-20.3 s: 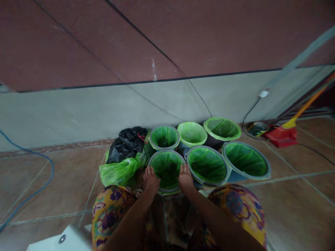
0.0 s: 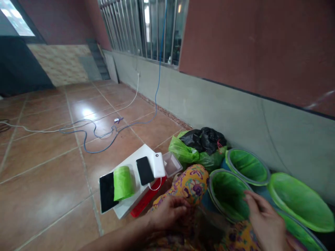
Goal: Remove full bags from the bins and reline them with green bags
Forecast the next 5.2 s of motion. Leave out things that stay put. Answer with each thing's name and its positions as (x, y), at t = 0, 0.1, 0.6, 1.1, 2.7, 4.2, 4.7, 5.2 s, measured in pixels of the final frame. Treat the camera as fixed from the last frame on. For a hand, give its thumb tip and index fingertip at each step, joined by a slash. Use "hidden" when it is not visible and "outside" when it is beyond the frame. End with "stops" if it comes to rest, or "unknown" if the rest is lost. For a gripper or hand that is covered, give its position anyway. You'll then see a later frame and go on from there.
black smartphone: (144, 170) (144, 170) (144, 170) (144, 170) (199, 179) (219, 197) (215, 198) (215, 197)
white power bank with cable: (159, 165) (159, 165) (159, 165) (158, 165) (231, 241) (213, 244) stops
left hand: (189, 212)/(191, 213) (176, 204)/(177, 205) unknown
right hand: (248, 197)/(245, 193) (214, 189)/(212, 186) (180, 176)/(180, 171) (159, 169)/(158, 169) (213, 246)/(213, 231) (234, 201)/(225, 197) (231, 201)/(223, 196) (230, 202)/(221, 195)

